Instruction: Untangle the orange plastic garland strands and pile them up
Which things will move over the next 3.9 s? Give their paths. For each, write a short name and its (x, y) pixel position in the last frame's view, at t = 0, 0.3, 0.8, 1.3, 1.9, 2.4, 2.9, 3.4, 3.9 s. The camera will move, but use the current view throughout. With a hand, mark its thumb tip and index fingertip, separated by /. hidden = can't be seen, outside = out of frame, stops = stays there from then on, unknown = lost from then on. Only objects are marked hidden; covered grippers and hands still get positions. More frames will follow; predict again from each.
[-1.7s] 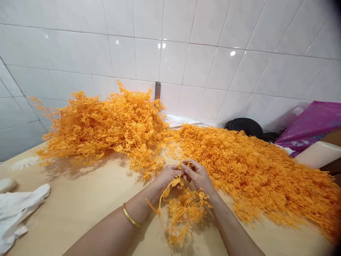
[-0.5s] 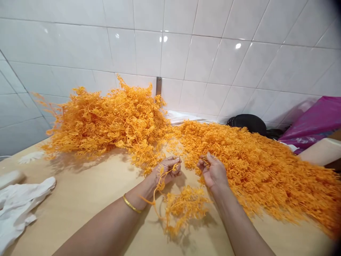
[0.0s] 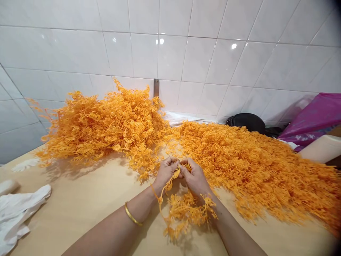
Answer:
orange plastic garland strand: (185, 208) (189, 204) (190, 206) (191, 203) (188, 199) (188, 204) (191, 197) (190, 198) (194, 202)
left hand: (182, 160)/(178, 162) (189, 168)/(185, 170) (192, 169)/(192, 170) (178, 158)/(174, 161) (181, 159)/(182, 166) (190, 178)/(183, 178) (179, 165)/(181, 158) (177, 160)/(177, 154) (181, 162)/(179, 160)
right hand: (180, 165)/(180, 165) (189, 160)/(188, 162) (203, 151)/(205, 155) (192, 156)/(193, 159) (185, 162)/(186, 168) (207, 151)/(205, 158) (189, 164)/(190, 166) (178, 170)/(175, 167) (184, 163)/(186, 168)

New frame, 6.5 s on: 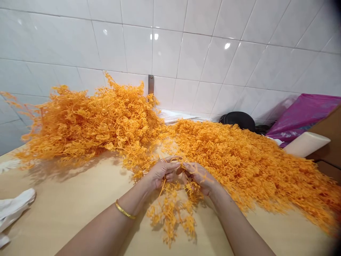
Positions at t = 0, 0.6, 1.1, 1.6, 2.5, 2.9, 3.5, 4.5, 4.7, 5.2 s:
orange plastic garland strand: (173, 205) (177, 201) (181, 200) (175, 201) (177, 194) (180, 197) (178, 205) (181, 198) (181, 201) (177, 206)
left hand: (180, 164)/(180, 161) (178, 161)/(174, 161) (175, 160)/(174, 162) (180, 160)/(176, 163) (173, 156)/(176, 157) (179, 162)/(178, 162) (183, 164)/(177, 165) (177, 163)/(176, 164) stops

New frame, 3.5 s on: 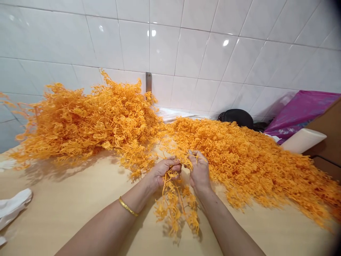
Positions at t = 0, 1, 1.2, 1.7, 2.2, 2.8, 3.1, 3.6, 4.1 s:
orange plastic garland strand: (176, 202) (179, 196) (180, 198) (175, 203) (176, 202) (178, 201) (175, 205) (175, 206) (171, 211)
right hand: (188, 152)/(188, 157) (175, 163)/(175, 164) (186, 154)/(186, 158) (215, 147)/(216, 151) (181, 157)/(181, 152) (190, 149)/(191, 157) (204, 147)/(203, 145) (184, 152)/(185, 159) (203, 143)/(201, 151)

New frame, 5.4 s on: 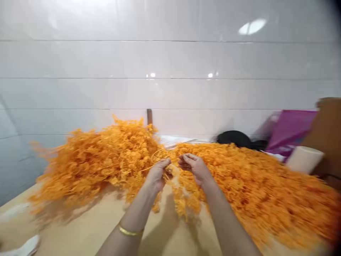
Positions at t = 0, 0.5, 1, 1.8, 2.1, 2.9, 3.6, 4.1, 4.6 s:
orange plastic garland strand: (181, 186) (179, 185) (175, 181) (177, 178) (181, 185) (179, 190) (182, 191) (182, 193) (182, 199)
left hand: (171, 159)/(168, 161) (172, 161)/(168, 164) (164, 151)/(158, 158) (162, 153)/(166, 159) (171, 160)/(173, 162) (169, 163)/(170, 168) (172, 167)/(173, 171) (172, 171)/(173, 172) (179, 178)/(173, 178)
right hand: (183, 155)/(179, 158) (172, 166)/(173, 167) (190, 155)/(194, 160) (177, 161)/(181, 165) (181, 159)/(183, 163) (179, 162)/(178, 159) (181, 159)/(183, 165) (177, 165)/(178, 162) (174, 170)/(175, 169)

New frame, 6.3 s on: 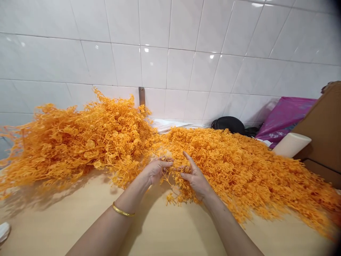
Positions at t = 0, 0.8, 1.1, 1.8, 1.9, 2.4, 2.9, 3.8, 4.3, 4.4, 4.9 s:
orange plastic garland strand: (178, 183) (170, 187) (171, 186) (172, 181) (173, 184) (172, 186) (173, 192) (175, 191) (176, 190) (175, 193) (172, 179)
left hand: (174, 164)/(172, 160) (170, 165)/(172, 159) (170, 161)/(169, 157) (171, 153)/(173, 154) (175, 162)/(180, 160) (177, 169)/(173, 175) (178, 172)/(177, 177) (176, 168)/(174, 172) (179, 176)/(176, 178) (179, 179)/(177, 179) (177, 165)/(174, 167)
right hand: (179, 173)/(184, 152) (181, 173)/(179, 167) (183, 167)/(183, 165) (185, 164)/(184, 163) (185, 165)/(182, 163) (187, 161)/(184, 163) (180, 166)/(180, 170) (178, 171)/(183, 176) (184, 163)/(186, 168) (198, 156)/(199, 163) (186, 162)/(185, 167)

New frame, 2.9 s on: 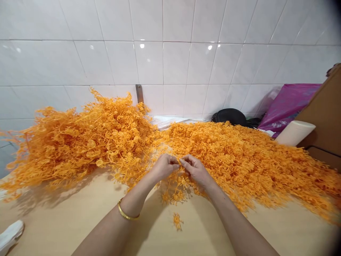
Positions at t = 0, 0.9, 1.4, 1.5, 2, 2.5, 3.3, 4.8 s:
orange plastic garland strand: (175, 185) (177, 184) (178, 183) (177, 186) (173, 173) (174, 178) (175, 179) (177, 181)
left hand: (179, 166)/(178, 171) (177, 162)/(176, 167) (180, 170)/(177, 172) (181, 172)/(179, 173) (177, 159)/(174, 162) (181, 166)/(178, 167) (180, 165)/(176, 167) (176, 154)/(172, 157)
right hand: (181, 160)/(181, 164) (178, 165)/(184, 169) (185, 157)/(187, 162) (198, 150)/(199, 156) (186, 155)/(186, 161) (188, 154)/(188, 161) (182, 158)/(184, 165) (181, 159)/(177, 160)

